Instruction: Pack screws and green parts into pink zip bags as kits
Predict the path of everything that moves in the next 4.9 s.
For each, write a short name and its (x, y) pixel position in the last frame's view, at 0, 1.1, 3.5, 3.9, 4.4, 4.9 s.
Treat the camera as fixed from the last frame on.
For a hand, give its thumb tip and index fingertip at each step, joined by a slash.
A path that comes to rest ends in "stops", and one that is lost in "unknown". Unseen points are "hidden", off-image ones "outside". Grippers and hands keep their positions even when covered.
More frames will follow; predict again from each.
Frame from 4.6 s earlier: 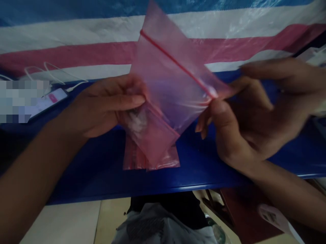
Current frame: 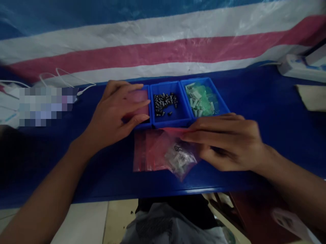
pink zip bag with parts: (137, 105) hidden (138, 95) hidden hidden hidden
pink zip bag with parts: (179, 150) (176, 96) (171, 116) (188, 98) (160, 129) (140, 101)
right hand: (196, 138)/(181, 145) (207, 109)/(215, 93) (212, 117)/(208, 117) (240, 98)/(228, 113) (247, 121)/(188, 141) (183, 127)/(171, 122)

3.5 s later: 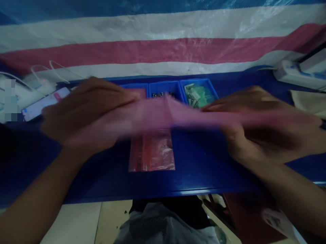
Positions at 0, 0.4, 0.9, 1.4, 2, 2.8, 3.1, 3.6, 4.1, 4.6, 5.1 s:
pink zip bag with parts: (171, 117) (188, 99) (158, 130) (139, 100) (134, 99) (134, 103) (133, 103) (130, 96) stops
pink zip bag with parts: (158, 150) (158, 150) (158, 150) (158, 150) (153, 145) (173, 146) (174, 143) (176, 124) (177, 101) (169, 108) (174, 107)
left hand: (133, 109)/(134, 103) (141, 114)/(144, 109) (173, 137)/(162, 121) (139, 97)/(124, 72) (133, 114)/(143, 107) (142, 115)/(141, 109) (139, 114)/(138, 106) (139, 126)/(151, 92) (147, 120)/(134, 94) (147, 108)/(136, 102) (142, 112)/(135, 97)
right hand: (211, 119)/(208, 119) (240, 101)/(228, 116) (249, 125)/(187, 143) (182, 128)/(169, 123) (165, 168)/(147, 165) (187, 136)/(174, 142) (193, 135)/(175, 137) (204, 133)/(181, 124) (206, 112)/(221, 103) (202, 112)/(213, 102) (212, 107)/(220, 102)

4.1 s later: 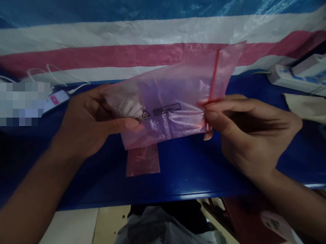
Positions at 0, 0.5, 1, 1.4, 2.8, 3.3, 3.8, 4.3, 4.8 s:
pink zip bag with parts: (171, 105) (162, 112) (168, 112) (168, 115) hidden hidden (160, 136) (163, 111) (162, 115)
left hand: (142, 124)/(130, 97) (142, 112)/(131, 106) (137, 115)/(130, 100) (138, 120)/(131, 115) unknown
right hand: (201, 115)/(214, 107) (197, 116)/(207, 106) (207, 110)/(214, 106) (210, 112)/(214, 112) unknown

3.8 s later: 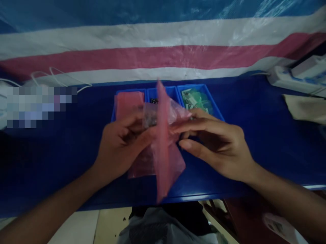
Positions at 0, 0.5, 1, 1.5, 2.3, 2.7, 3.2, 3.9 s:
pink zip bag with parts: (164, 139) (166, 121) (166, 122) (177, 137) (133, 107) (133, 107) (131, 107) hidden
pink zip bag with parts: (142, 165) (142, 165) (142, 165) (142, 165) (142, 165) (144, 157) (152, 156) (156, 158)
left hand: (167, 128)/(161, 124) (162, 131)/(133, 119) (155, 123)/(153, 123) (143, 131)/(162, 127) (134, 109)/(136, 93) (130, 121)/(142, 113) (125, 117)/(141, 112) unknown

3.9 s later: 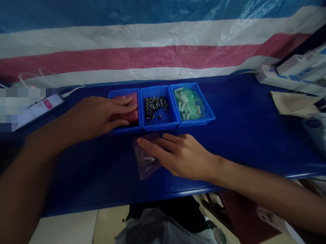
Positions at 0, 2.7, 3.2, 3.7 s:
pink zip bag with parts: (148, 156) (156, 103) (158, 102) (162, 100)
right hand: (159, 153)/(138, 141) (201, 125)/(196, 144) unknown

